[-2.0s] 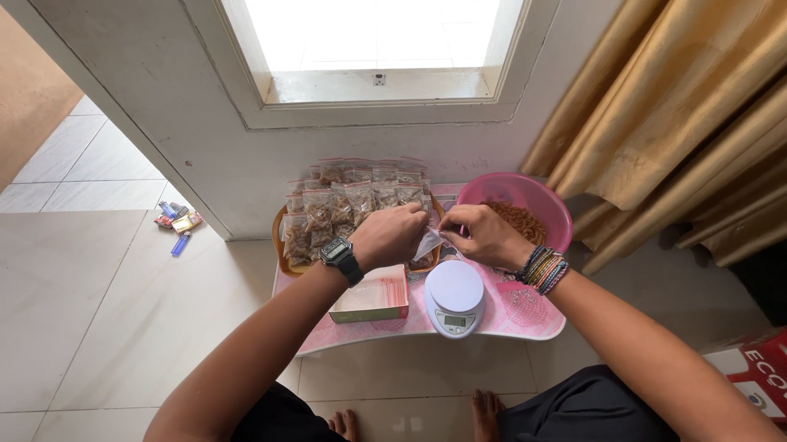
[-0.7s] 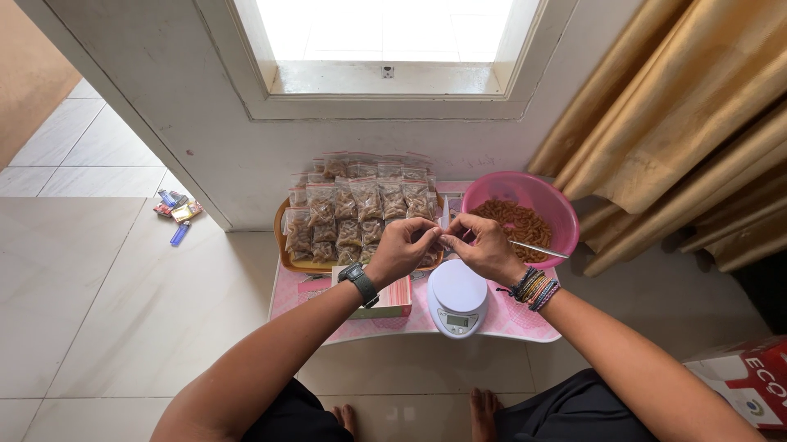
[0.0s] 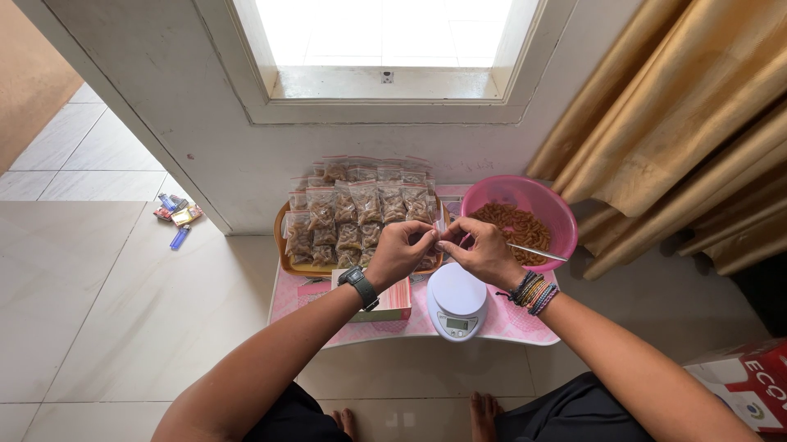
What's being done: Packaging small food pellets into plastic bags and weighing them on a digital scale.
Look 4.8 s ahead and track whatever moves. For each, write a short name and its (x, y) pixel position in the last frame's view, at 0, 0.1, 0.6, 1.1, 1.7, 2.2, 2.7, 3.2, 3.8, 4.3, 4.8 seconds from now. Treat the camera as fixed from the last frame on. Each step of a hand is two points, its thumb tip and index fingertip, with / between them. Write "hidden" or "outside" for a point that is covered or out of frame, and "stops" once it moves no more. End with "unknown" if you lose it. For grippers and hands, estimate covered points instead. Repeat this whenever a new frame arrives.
small clear zip bag: (440, 226) (440, 225) (434, 227) (430, 236) (431, 242) stops
metal spoon: (530, 250) (530, 250) (530, 250) (530, 250) (516, 244) (509, 241) (501, 235) (477, 225) (527, 235) (509, 239) (496, 224)
left hand: (434, 233)/(439, 234) (433, 233)/(436, 234) (438, 236)/(438, 238) (437, 243)/(432, 230) (442, 255)/(437, 224) stops
right hand: (443, 246)/(446, 240) (441, 248)/(444, 241) (447, 240)/(445, 239) (449, 239)/(452, 241) (480, 216)/(483, 209) (528, 244)/(523, 244) (524, 239)/(521, 239) (502, 233)/(498, 227) (548, 235)/(545, 237) (530, 237)/(531, 240) (521, 229)/(520, 228)

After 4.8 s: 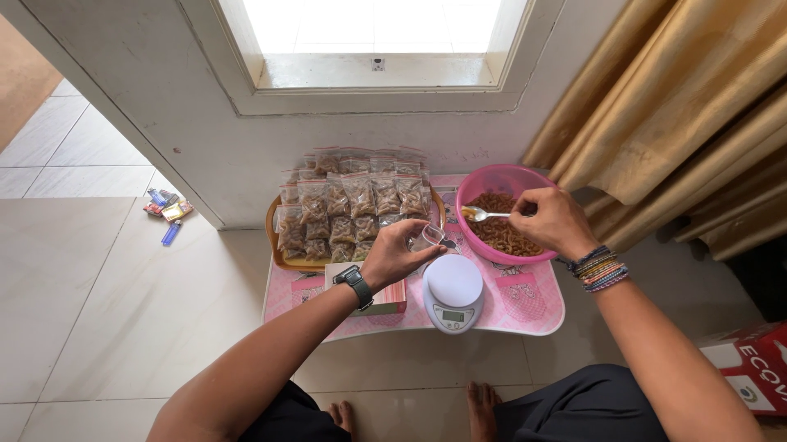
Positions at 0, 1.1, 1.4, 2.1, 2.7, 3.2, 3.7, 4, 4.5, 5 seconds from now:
metal spoon: (491, 215) (498, 234) (501, 230) (465, 220) (516, 219) (500, 227) (495, 232) (499, 228) (502, 216) (468, 229)
right hand: (516, 219)/(515, 218) (514, 236)/(512, 236) (521, 231)/(522, 233) (490, 223)/(489, 221) (539, 224)/(534, 223) (521, 231)/(521, 231) (511, 234)/(507, 233) (519, 230)/(519, 230) (529, 220)/(529, 220) (487, 229)/(490, 230)

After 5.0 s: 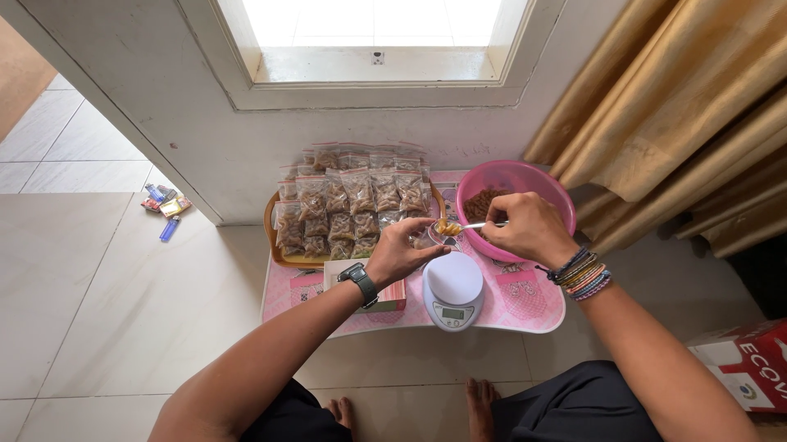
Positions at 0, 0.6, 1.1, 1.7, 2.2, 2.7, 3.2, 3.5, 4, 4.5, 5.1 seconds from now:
metal spoon: (467, 226) (478, 207) (502, 235) (507, 224) (504, 214) (468, 231) (464, 230) (495, 208) (507, 240) (510, 226) (469, 218)
left hand: (449, 251)/(436, 221) (442, 246)/(431, 220) (435, 224)/(426, 208) (441, 238)/(432, 213) (448, 250)/(437, 222) (454, 254)/(443, 227) (453, 257)/(444, 225) (444, 243)/(435, 215) (442, 238)/(433, 213) (442, 240)/(433, 213) (446, 246)/(435, 219)
right hand: (487, 226)/(490, 227) (503, 211)/(508, 210) (517, 235)/(518, 238) (528, 225)/(529, 227) (529, 218)/(530, 218) (489, 230)/(493, 231) (481, 230)/(488, 229) (520, 215)/(522, 212) (523, 239)/(526, 240) (532, 227)/(535, 230) (493, 219)/(496, 219)

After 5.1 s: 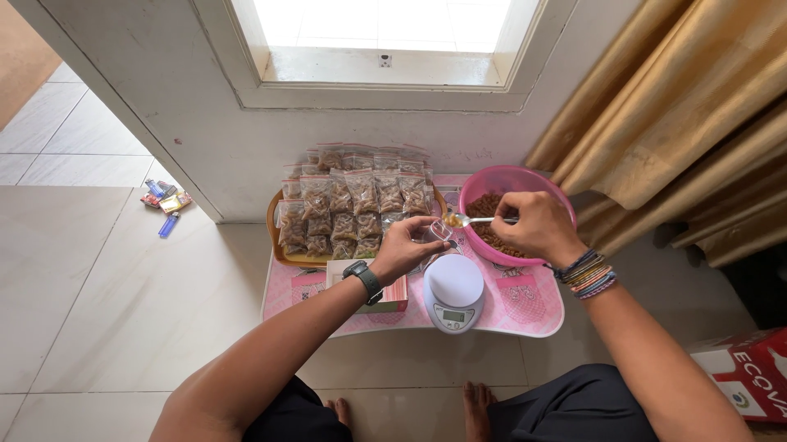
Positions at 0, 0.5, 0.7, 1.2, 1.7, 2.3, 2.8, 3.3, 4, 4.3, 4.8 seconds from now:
small clear zip bag: (438, 235) (430, 235) (430, 235) (429, 231) (430, 233) (444, 237) (435, 235) (429, 222) (432, 223) (425, 220) (423, 221)
metal spoon: (473, 220) (494, 202) (519, 221) (508, 235) (514, 219) (476, 224) (477, 211) (523, 216) (519, 221) (519, 226) (517, 231)
left hand: (450, 248)/(439, 220) (444, 241)/(435, 216) (442, 232)/(435, 214) (438, 228)/(431, 210) (443, 237)/(434, 211) (453, 252)/(444, 221) (445, 233)/(442, 215) (434, 234)/(441, 218) (438, 244)/(442, 215) stops
right hand: (498, 221)/(500, 222) (517, 208)/(518, 206) (542, 224)/(544, 223) (525, 235)/(527, 238) (539, 223)/(542, 224) (500, 226)/(506, 226) (505, 216)/(507, 215) (547, 223)/(545, 223) (543, 225)/(539, 227) (546, 230)/(538, 230) (541, 235)/(536, 235)

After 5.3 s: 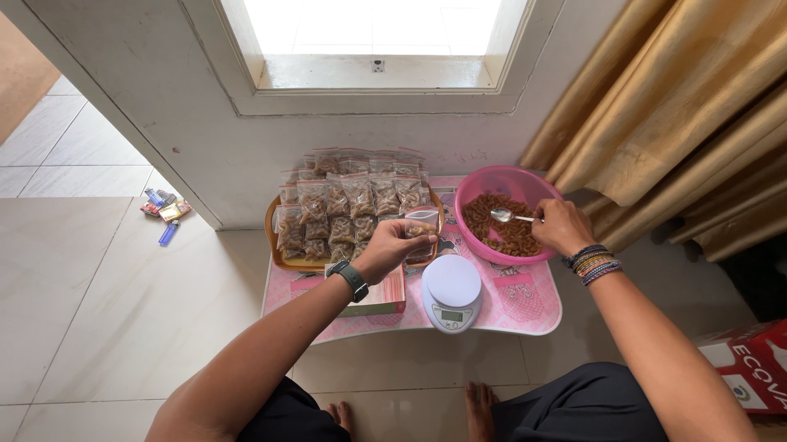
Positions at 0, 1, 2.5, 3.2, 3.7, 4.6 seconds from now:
small clear zip bag: (421, 227) (424, 222) (433, 232) (437, 238) stops
metal spoon: (515, 217) (518, 215) (460, 226) (463, 232) stops
left hand: (431, 239)/(431, 231) (435, 245)/(434, 222) (433, 245)/(437, 233) (437, 246)/(443, 242) (432, 243)/(443, 241) (430, 255)/(441, 226)
right hand: (536, 221)/(538, 224) (539, 222)/(539, 222) (478, 229)/(482, 228) (481, 232)/(488, 231) stops

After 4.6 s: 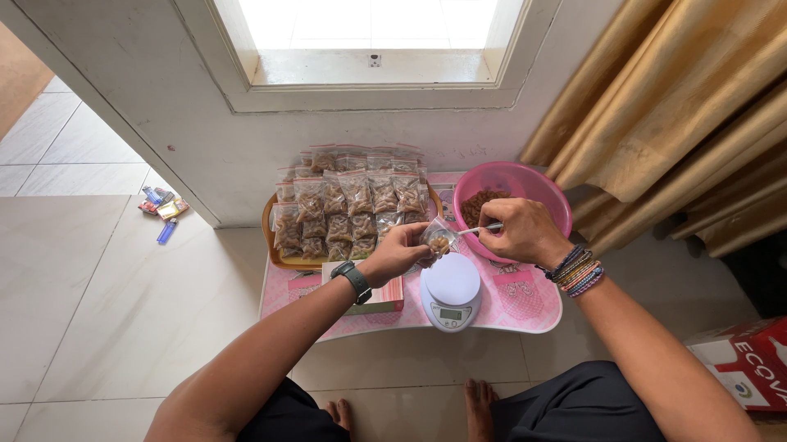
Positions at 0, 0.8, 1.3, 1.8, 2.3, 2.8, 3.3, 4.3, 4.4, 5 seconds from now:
small clear zip bag: (438, 239) (440, 237) (435, 238) (430, 225) (438, 226) (454, 246) (460, 279) (454, 281) stops
metal spoon: (464, 232) (463, 231) (471, 221) (515, 228) (508, 234) (518, 244) (534, 259) (534, 259) (534, 259) (503, 239)
left hand: (430, 253)/(440, 223) (435, 243)/(444, 230) (438, 259)/(440, 231) (438, 248)/(437, 223) (449, 250)/(446, 225) (458, 274)/(454, 225) (425, 274)/(428, 240) (414, 283)/(421, 255) (414, 284)/(419, 254) (420, 276)/(418, 260)
right hand: (484, 230)/(493, 230) (484, 232)/(490, 230) (495, 225)/(498, 222) (538, 234)/(534, 232) (524, 235)/(522, 232) (467, 241)/(464, 231) (469, 264)/(462, 262) (472, 248)/(461, 242) (477, 239)/(469, 231) (515, 234)/(512, 225)

